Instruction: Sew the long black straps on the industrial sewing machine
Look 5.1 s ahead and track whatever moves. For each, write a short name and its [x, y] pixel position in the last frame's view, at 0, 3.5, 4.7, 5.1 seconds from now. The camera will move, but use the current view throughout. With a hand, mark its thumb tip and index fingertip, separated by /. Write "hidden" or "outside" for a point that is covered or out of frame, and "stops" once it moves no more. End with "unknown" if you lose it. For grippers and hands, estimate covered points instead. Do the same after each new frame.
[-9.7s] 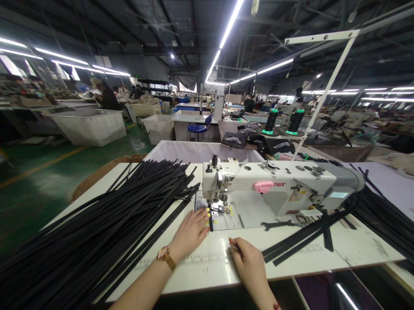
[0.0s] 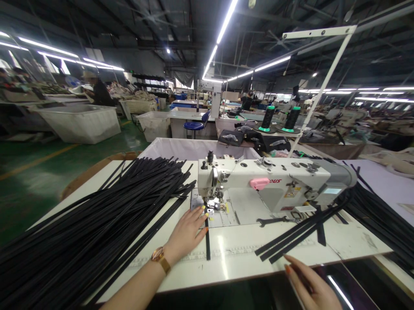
long black strap: [297, 228] hidden [213, 258] [212, 259]

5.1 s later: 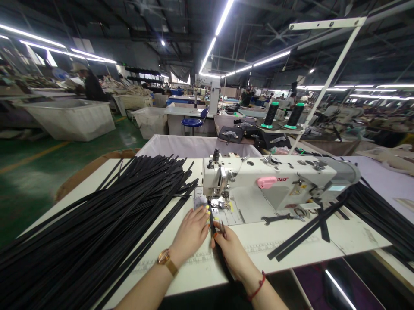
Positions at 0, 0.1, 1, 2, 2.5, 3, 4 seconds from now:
long black strap: [222, 261] [222, 261] [225, 261] [214, 226] [215, 230] [215, 234] [218, 242]
left hand: [206, 224]/[211, 214] [207, 224]/[211, 214] [207, 224]/[211, 213] [199, 190]/[205, 188] unknown
right hand: [216, 236]/[213, 239] [217, 235]/[213, 241] [219, 232]/[214, 223] unknown

